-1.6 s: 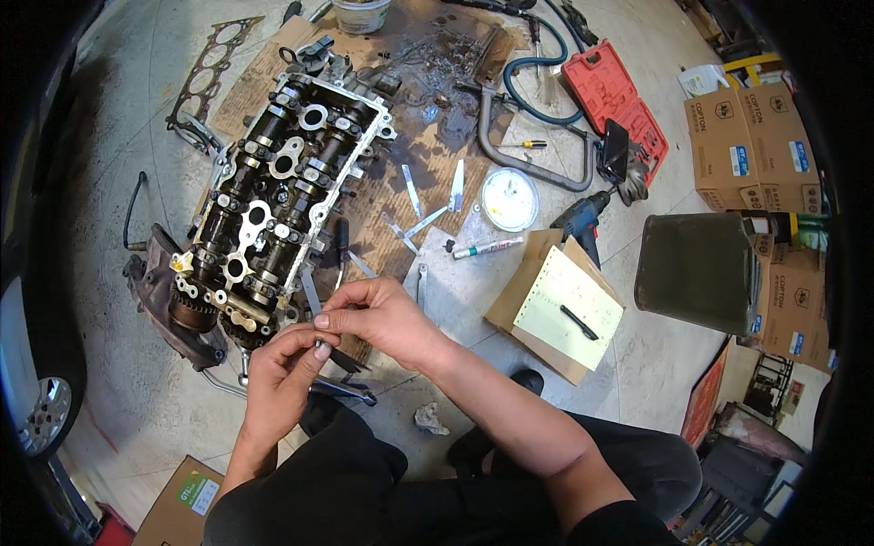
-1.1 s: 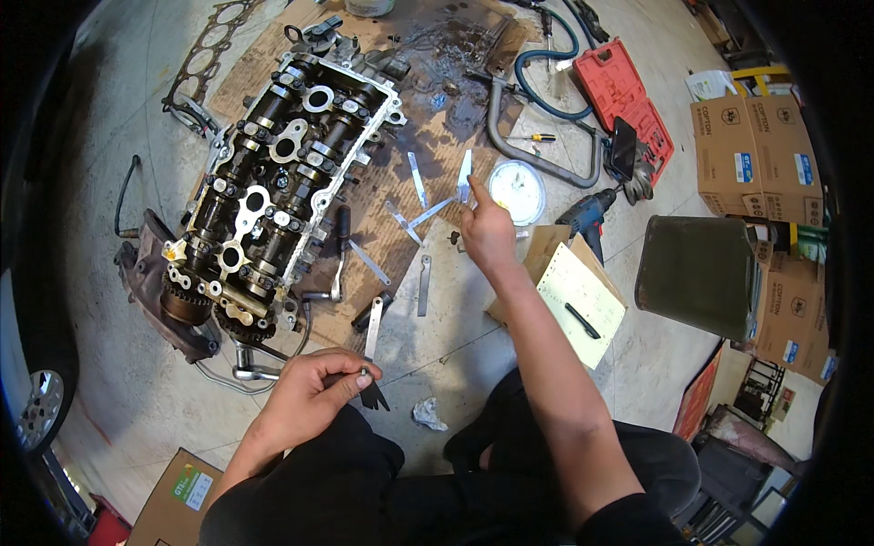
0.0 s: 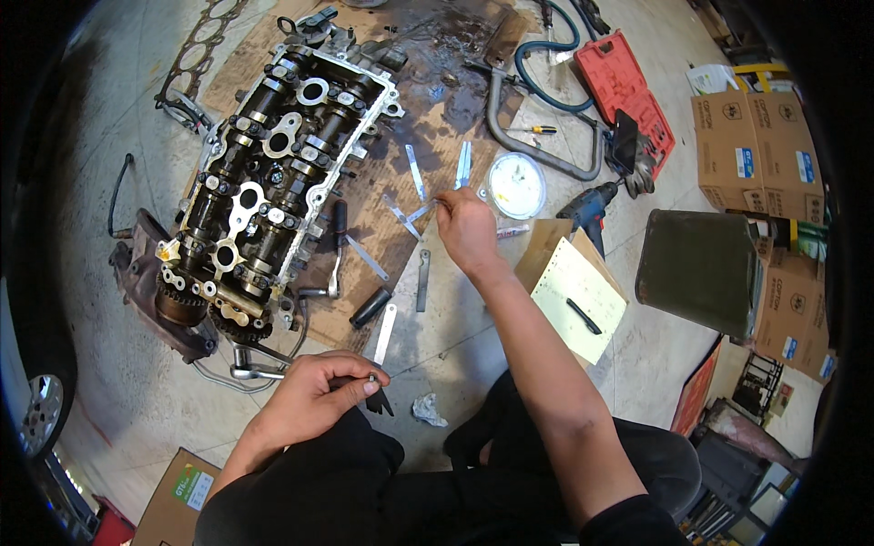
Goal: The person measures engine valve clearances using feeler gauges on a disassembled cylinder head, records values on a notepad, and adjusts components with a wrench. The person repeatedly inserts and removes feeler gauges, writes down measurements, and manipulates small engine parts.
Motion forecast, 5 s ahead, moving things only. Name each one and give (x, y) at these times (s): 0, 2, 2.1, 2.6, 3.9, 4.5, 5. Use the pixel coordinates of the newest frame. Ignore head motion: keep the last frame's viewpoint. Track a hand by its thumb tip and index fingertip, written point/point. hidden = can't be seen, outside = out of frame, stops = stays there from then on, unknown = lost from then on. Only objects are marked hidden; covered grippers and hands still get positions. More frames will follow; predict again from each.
feeler gauge set: (377, 377) (373, 367) (376, 366) (374, 364) (392, 335) (378, 336) (380, 329)
steel feeler gauge blade: hidden (411, 163) (413, 164) (424, 149) (388, 282) (441, 231) (393, 295)
left hand: (376, 389)/(383, 384) (373, 376)/(385, 372) (375, 375)/(386, 371) (373, 374)/(385, 370) (389, 339)/(400, 330) (372, 340)/(382, 331) (375, 333)/(385, 322)
right hand: (443, 206)/(443, 199) (453, 162)/(452, 162) (447, 168)/(443, 159) (443, 165)/(441, 158) (406, 290)/(417, 285) (414, 257)/(425, 254) (387, 307)/(395, 306)

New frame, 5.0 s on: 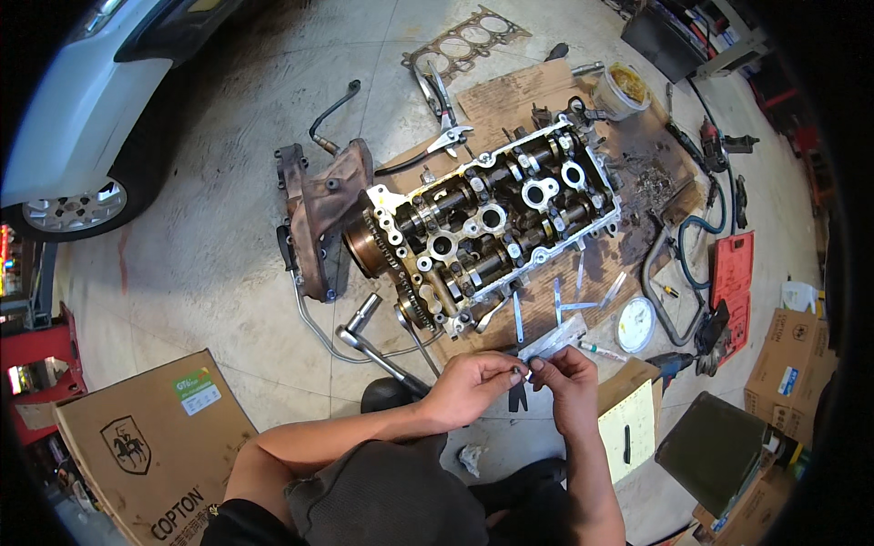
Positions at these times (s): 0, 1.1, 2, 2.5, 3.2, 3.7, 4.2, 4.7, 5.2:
feeler gauge set: (519, 377) (475, 357) (480, 351) (489, 349) (499, 346) (495, 347) (484, 342) (480, 346) (493, 347)
steel feeler gauge blade: (557, 300) (557, 300) (557, 300) (556, 294) (542, 340) (543, 336) (533, 331) (537, 332) (546, 336)
steel feeler gauge blade: (580, 273) (580, 273) (580, 273) (580, 273) (580, 273) (580, 273) (580, 273) (574, 263) (591, 307)
steel feeler gauge blade: (518, 317) (518, 327) (538, 321) stops
left hand: (516, 378)/(523, 374) (469, 358)/(476, 351) (473, 349)/(481, 344) (484, 352)/(493, 347) (496, 350)/(505, 345) (493, 351)/(500, 348) (478, 342)/(484, 337) (476, 348)/(481, 342) (488, 351)/(495, 350)
right hand: (535, 364)/(540, 366) (523, 323)/(523, 325) (541, 313)/(547, 310) (557, 296)/(557, 291) (559, 342)/(559, 341) (558, 319)/(546, 330) (559, 318)/(546, 323) (582, 278)/(581, 278) (589, 311)/(589, 313)

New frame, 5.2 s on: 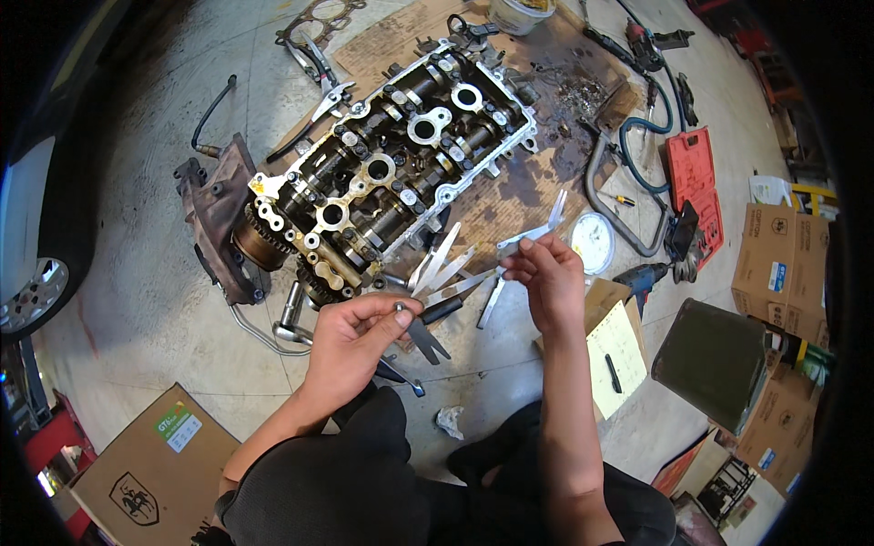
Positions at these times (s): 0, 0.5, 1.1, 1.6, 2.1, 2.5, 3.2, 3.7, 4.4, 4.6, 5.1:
feeler gauge set: (412, 310) (424, 317) (426, 320) (422, 323) (424, 323) (420, 319) (413, 310) (413, 317) (396, 320) (374, 326) (368, 350)
steel feeler gauge blade: (462, 287) (474, 301) (480, 307) hidden hidden hidden hidden hidden hidden hidden hidden
steel feeler gauge blade: (526, 238) (534, 247) (515, 261) (476, 316) (478, 322) (470, 315) (507, 270) (526, 242) (450, 286) (432, 296) (399, 321)
left hand: (406, 316)/(416, 312) (420, 324)/(431, 317) (418, 324)/(430, 320) (419, 326)/(428, 319) (419, 328)/(428, 324) (416, 324)/(423, 320) (407, 313)/(417, 308) (408, 321)/(419, 317) (391, 317)/(397, 312) (366, 328)/(372, 324) (359, 358)/(365, 353)
right hand: (526, 242)/(527, 244) (527, 246)/(522, 242) (524, 258)/(510, 257) (485, 291)/(467, 294) (486, 297)/(467, 303) (497, 269)/(466, 292) (525, 263)/(515, 261) (555, 239)/(549, 236) (448, 282)/(444, 278) (426, 297)/(423, 293) (373, 324)/(378, 335)

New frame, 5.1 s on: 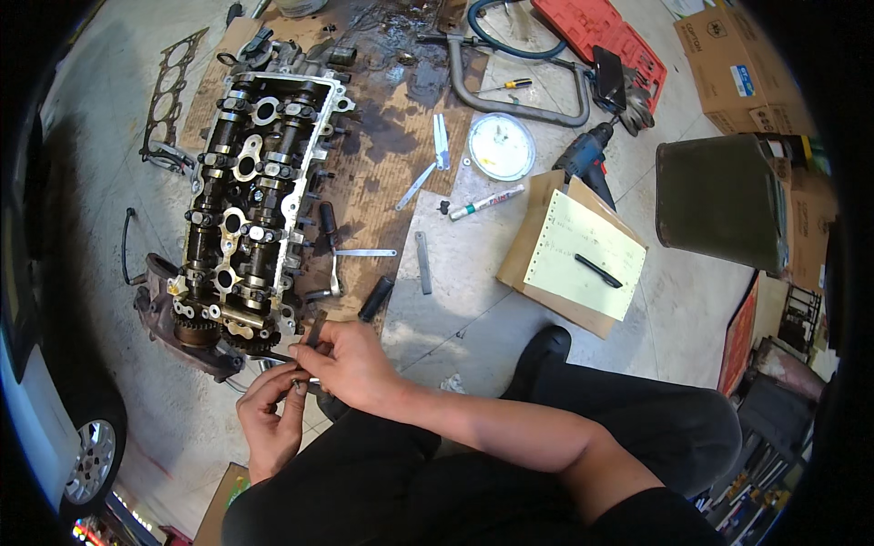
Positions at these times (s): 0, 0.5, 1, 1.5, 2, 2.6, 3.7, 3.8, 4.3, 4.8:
feeler gauge set: (306, 374) (310, 387) (311, 362) (324, 362) (330, 362) (339, 363) (348, 360) (347, 360) (324, 344) (316, 342)
steel feeler gauge blade: (417, 186) (417, 186) (417, 186) (417, 186) (405, 208) (406, 206) (406, 206) (406, 206) hidden hidden
pair of feeler gauge blades: (441, 142) (441, 142) (441, 142) (441, 142) (441, 142) (441, 142) (442, 151) (434, 155) (341, 213) (325, 243)
left hand: (301, 384)/(304, 377) (315, 406)/(318, 397) (317, 375)/(323, 368) (328, 373)/(335, 366) (332, 373)/(339, 367) (338, 373)/(346, 367) (348, 372)/(356, 367) (347, 373)/(355, 368) (323, 351)/(333, 343) (315, 348)/(327, 340)
right hand: (295, 351)/(312, 356) (297, 367)/(309, 363) (368, 258)/(366, 248) (393, 220)/(389, 207) (420, 202)/(424, 200) (470, 145)/(466, 143) (448, 146)/(458, 139) (441, 145)/(445, 146) (385, 188)/(392, 186) (373, 212)/(379, 210)

